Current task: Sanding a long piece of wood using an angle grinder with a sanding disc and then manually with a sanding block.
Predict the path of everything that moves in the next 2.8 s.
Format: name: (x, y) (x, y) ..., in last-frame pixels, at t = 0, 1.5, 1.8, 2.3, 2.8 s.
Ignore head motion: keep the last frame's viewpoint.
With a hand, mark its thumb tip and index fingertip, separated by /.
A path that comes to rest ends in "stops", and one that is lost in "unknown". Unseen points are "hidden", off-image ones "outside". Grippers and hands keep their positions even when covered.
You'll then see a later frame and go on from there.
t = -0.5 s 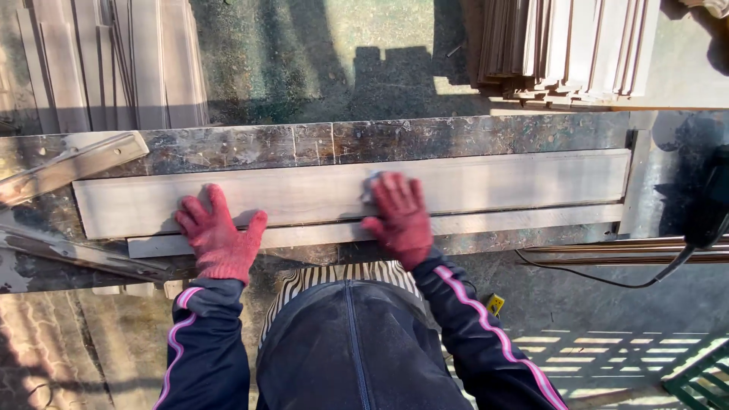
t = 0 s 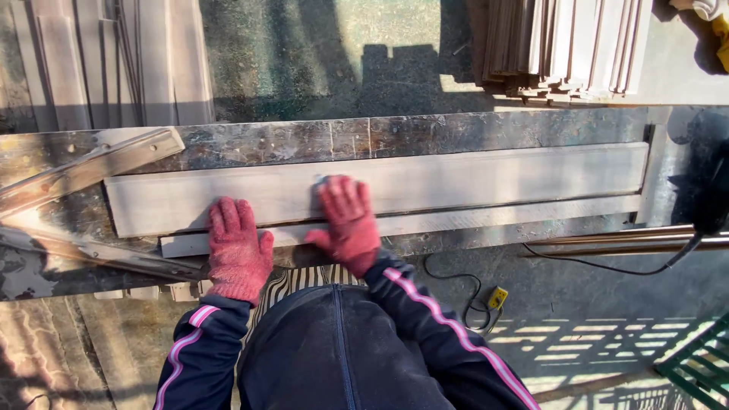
small grey sanding block: (326, 189) (362, 189) (309, 202) (326, 200) (355, 195)
left hand: (271, 237)/(241, 203) (238, 238)/(203, 216) (217, 239)/(181, 221) (274, 195)/(245, 167) (257, 206)/(209, 195)
right hand: (312, 238)/(329, 184) (345, 236)/(359, 185) (307, 253)/(310, 202) (335, 247)/(330, 201) (370, 245)/(348, 200)

